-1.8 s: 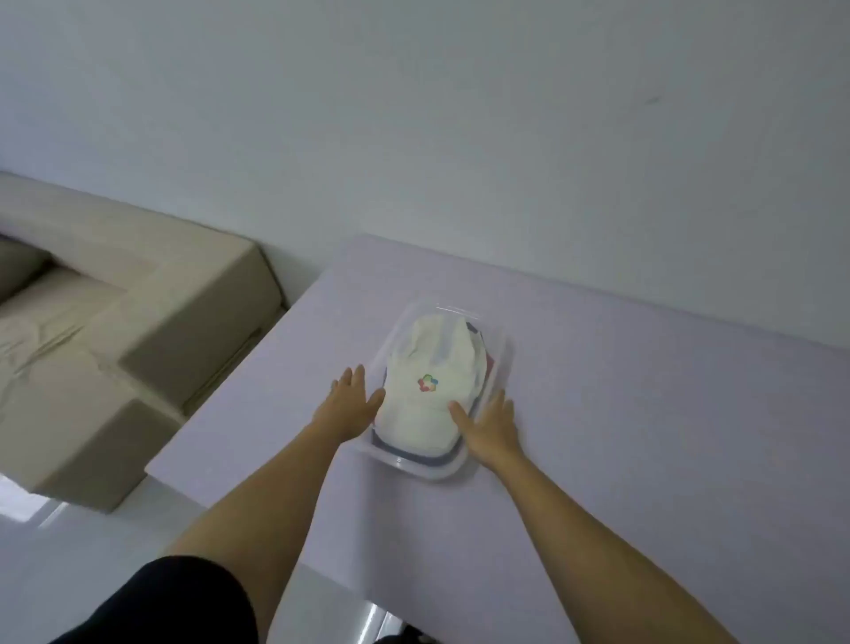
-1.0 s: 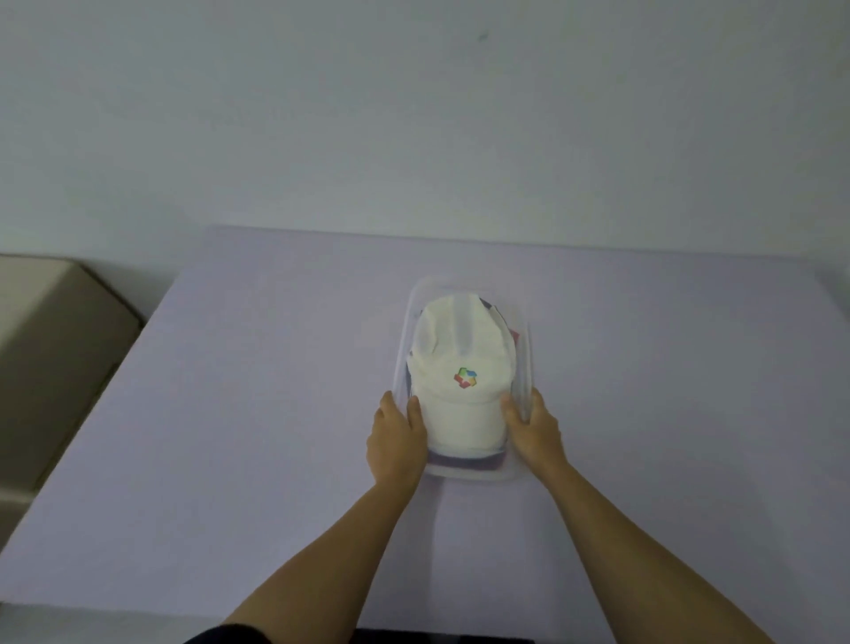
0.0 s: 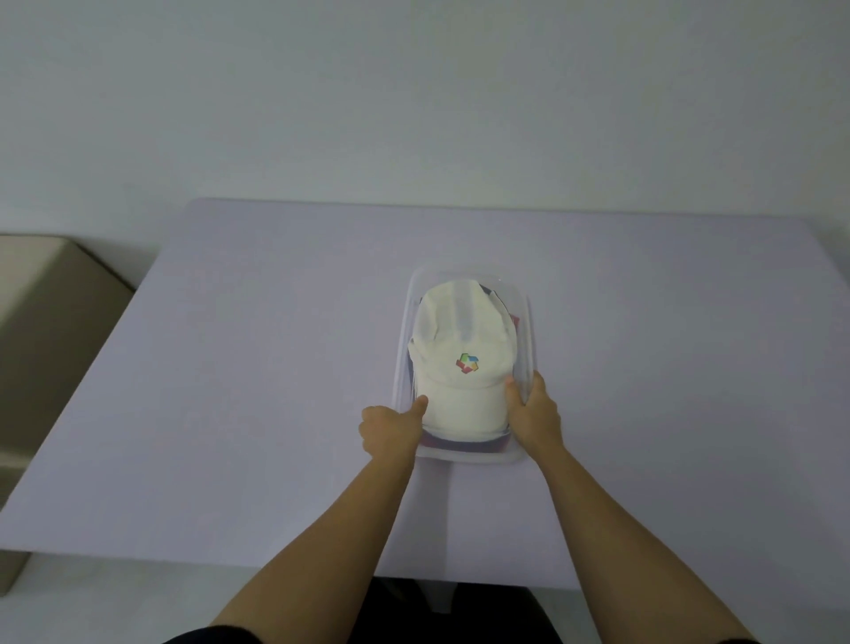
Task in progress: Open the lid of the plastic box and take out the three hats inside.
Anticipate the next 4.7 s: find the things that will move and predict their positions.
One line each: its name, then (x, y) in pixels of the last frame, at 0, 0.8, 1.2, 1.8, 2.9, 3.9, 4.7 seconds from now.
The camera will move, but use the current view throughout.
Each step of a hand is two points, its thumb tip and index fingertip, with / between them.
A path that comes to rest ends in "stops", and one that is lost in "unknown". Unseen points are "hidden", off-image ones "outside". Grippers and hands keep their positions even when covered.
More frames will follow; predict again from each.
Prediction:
clear plastic lid: (465, 364) (463, 356) (461, 334) (341, 355) stops
white cap with colorful logo: (465, 361) (465, 361) (465, 361) (465, 361) (460, 358) (601, 273) (609, 276)
left hand: (424, 395)/(392, 420) (422, 389)/(392, 410) (413, 367)/(382, 349) (293, 384)/(279, 367) (430, 329)/(417, 331) (579, 229)/(578, 242) (520, 236)/(515, 226)
right hand: (510, 377)/(534, 371) (511, 375)/(528, 370) (550, 355)/(524, 365) (523, 395)/(538, 367) (448, 394)/(510, 346) (595, 295)/(639, 275) (550, 305)/(559, 281)

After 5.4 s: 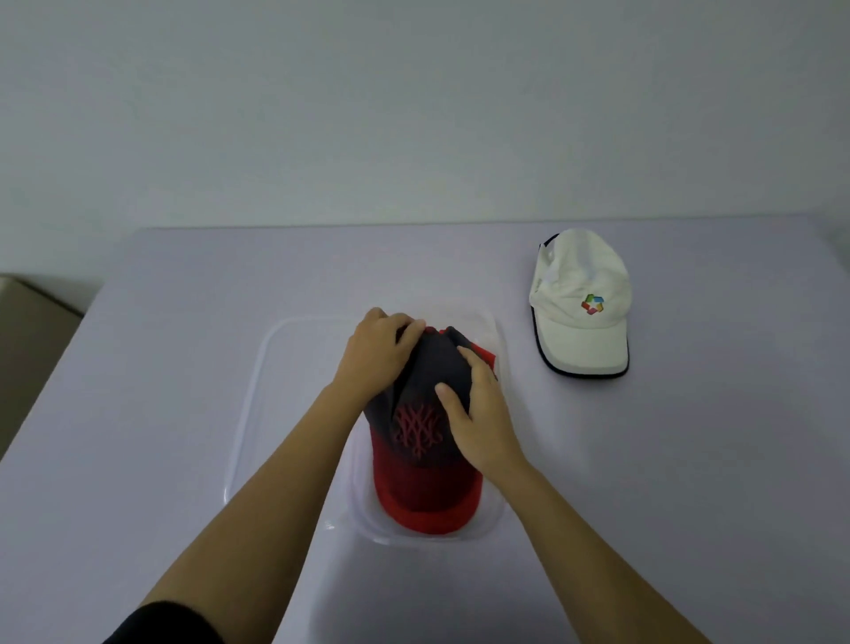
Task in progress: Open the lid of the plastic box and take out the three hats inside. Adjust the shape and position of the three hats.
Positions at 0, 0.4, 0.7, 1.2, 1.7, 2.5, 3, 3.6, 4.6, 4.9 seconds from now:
navy cap with maroon brim: (422, 422) (610, 384) (708, 424) (637, 465) (645, 468) (645, 468) (645, 468) (645, 468) (615, 448) (604, 441)
red cap with black patch: (428, 519) (428, 519) (428, 519) (428, 519) (428, 519) (540, 336) (766, 340) (731, 344) stops
left hand: (418, 316)/(412, 337) (638, 298)/(610, 299) (733, 381)/(704, 358) (641, 408)/(605, 374) (449, 367)/(404, 334) (547, 233)/(545, 231) (761, 293)/(754, 252) (726, 321)/(704, 283) (617, 542)/(596, 495) (611, 550)/(604, 484)
right hand: (437, 380)/(454, 345) (667, 320)/(684, 285) (759, 380)/(769, 363) (670, 414)/(686, 390) (480, 421)/(512, 377) (564, 361)/(599, 327) (791, 352)/(798, 359) (789, 388)/(808, 369) (672, 559)/(681, 511) (687, 556)/(689, 517)

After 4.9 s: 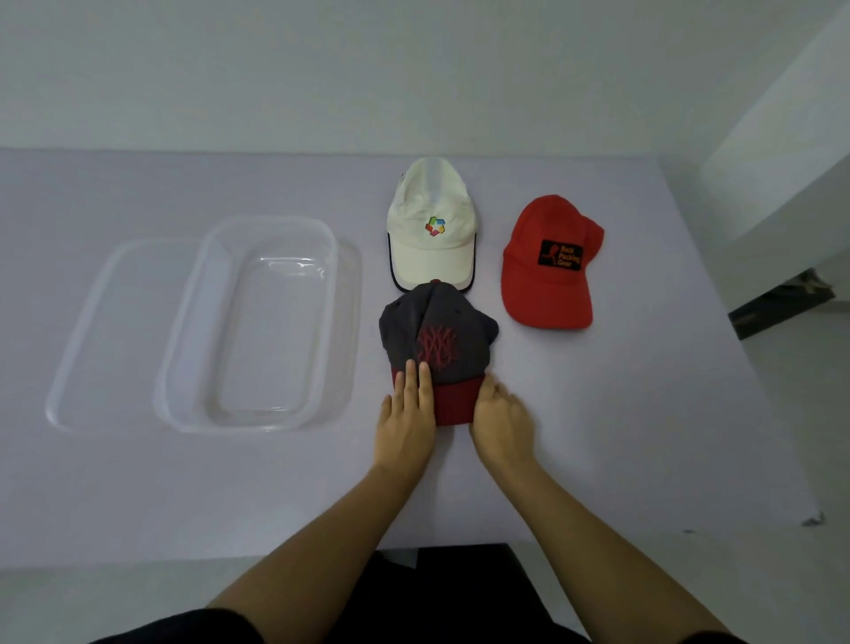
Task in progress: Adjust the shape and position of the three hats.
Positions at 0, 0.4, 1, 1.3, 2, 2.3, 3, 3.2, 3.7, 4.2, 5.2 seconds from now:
navy cap with maroon brim: (437, 351) (438, 345) (429, 331) (428, 330) (423, 308) (420, 311) (429, 331) (429, 345) (414, 360) (452, 372) (432, 403)
left hand: (421, 436)/(418, 380) (412, 431)/(421, 363) (414, 384)/(394, 329) (413, 384)/(394, 330) (402, 361)/(389, 308) (406, 374)/(412, 314) (376, 297)/(358, 252) (405, 273)/(396, 250) (413, 256)/(417, 263) (449, 304)/(448, 315) (412, 341)/(399, 368)
right hand: (484, 437)/(490, 405) (476, 402)/(484, 374) (435, 389)/(461, 330) (445, 379)/(468, 332) (460, 367)/(471, 309) (449, 367)/(472, 304) (468, 391)/(445, 331) (458, 405)/(440, 344) (471, 383)/(479, 315) (498, 305)/(486, 303) (469, 353)/(471, 369)

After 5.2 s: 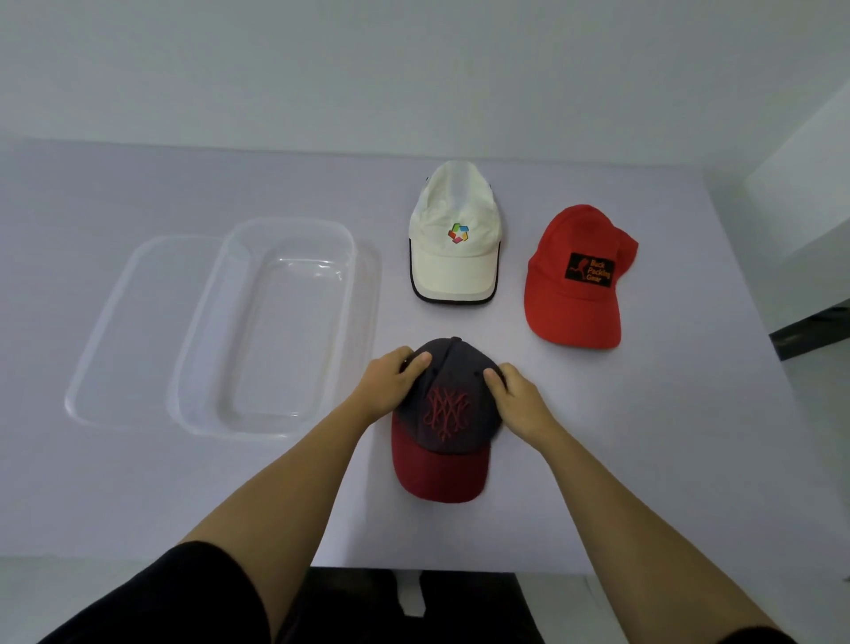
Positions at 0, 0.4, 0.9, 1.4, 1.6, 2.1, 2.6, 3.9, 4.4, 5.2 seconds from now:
navy cap with maroon brim: (445, 418) (447, 415) (454, 406) (443, 404) (443, 401) (446, 399) (443, 389) (456, 381) stops
red cap with black patch: (579, 276) (579, 276) (579, 276) (579, 276) (579, 276) (579, 276) (579, 276) (606, 282) (600, 274) (599, 285)
left hand: (427, 353)/(413, 380) (416, 357)/(413, 378) (406, 352)/(419, 365) (410, 340)/(416, 354) (406, 337)/(414, 346) (396, 353)/(405, 368) (393, 319)/(385, 307) (576, 341)/(568, 292) (583, 341)/(567, 283) (552, 345)/(544, 277)
right hand: (486, 369)/(488, 385) (488, 364)/(483, 385) (490, 349)/(491, 371) (477, 350)/(480, 370) (478, 350)/(487, 372) (492, 363)/(491, 382) (498, 351)/(500, 346) (619, 339)/(641, 305) (609, 328)/(620, 295) (613, 328)/(613, 302)

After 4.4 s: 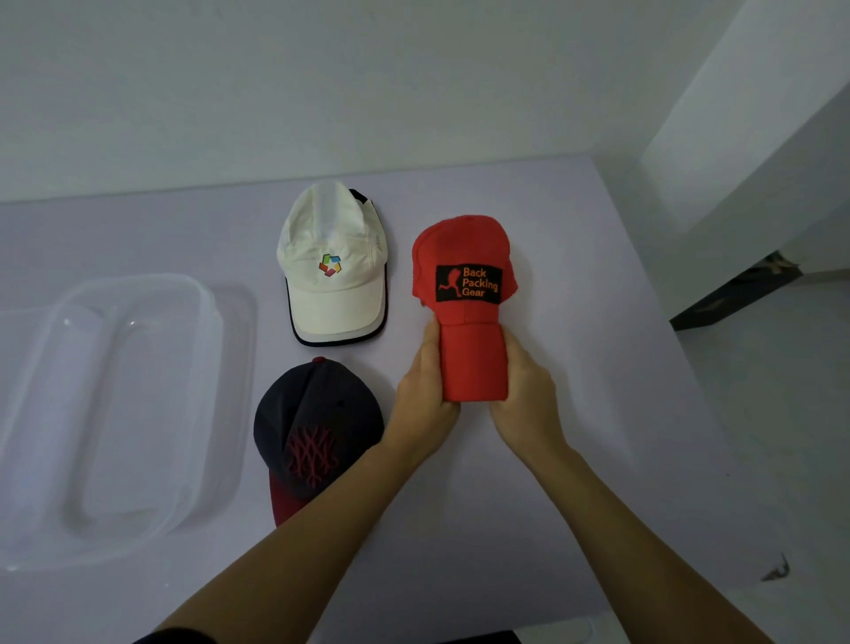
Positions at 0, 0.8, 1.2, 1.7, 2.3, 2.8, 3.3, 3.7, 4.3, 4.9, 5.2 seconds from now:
red cap with black patch: (466, 299) (458, 315) (448, 319) (430, 327) (432, 339) (425, 367) (438, 391) (448, 391) (488, 366) (480, 392) (482, 396)
left hand: (455, 377)/(432, 314) (421, 388)/(395, 317) (426, 388)/(396, 333) (366, 340)/(407, 355) (373, 347)/(389, 340) (369, 322)/(340, 280) (422, 316)/(425, 325) (430, 272)/(427, 298) (440, 352)/(468, 374) (440, 413)/(427, 406) (421, 372)/(411, 349)
right hand: (479, 360)/(489, 320) (475, 365)/(475, 333) (456, 391)/(474, 335) (465, 382)/(478, 316) (460, 395)/(478, 332) (452, 421)/(461, 361) (481, 422)/(491, 369) (525, 373)/(563, 346) (536, 371)/(502, 357) (522, 399)/(528, 402) (555, 382)/(549, 372)

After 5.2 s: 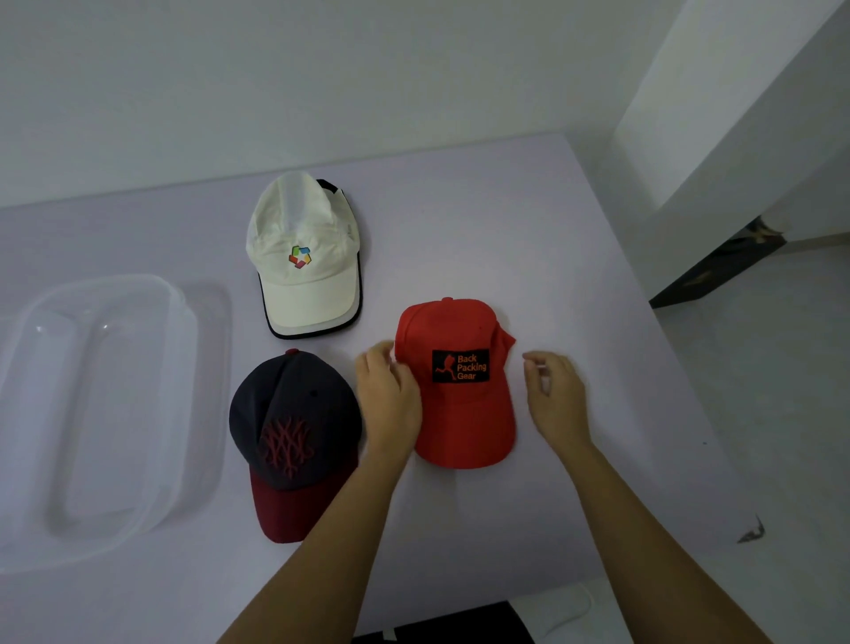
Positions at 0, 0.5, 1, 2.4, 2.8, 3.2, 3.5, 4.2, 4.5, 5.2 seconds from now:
white cap with colorful logo: (304, 255) (304, 255) (304, 255) (304, 255) (304, 255) (304, 255) (304, 255) (304, 255) (304, 255) (286, 222)
left hand: (394, 358)/(383, 336) (419, 326)/(436, 330) (410, 321)/(418, 326) (429, 301)/(432, 330) (417, 299)/(421, 331) (393, 340)/(404, 332) (387, 338)/(400, 345) (267, 245)/(273, 233) (268, 310)/(279, 274) (260, 274)/(246, 226)
right hand: (529, 361)/(523, 352) (503, 326)/(483, 338) (507, 316)/(500, 332) (489, 304)/(480, 334) (499, 305)/(492, 334) (520, 341)/(509, 335) (516, 341)/(508, 353) (382, 222)/(375, 219) (346, 329)/(343, 277) (321, 273)/(322, 230)

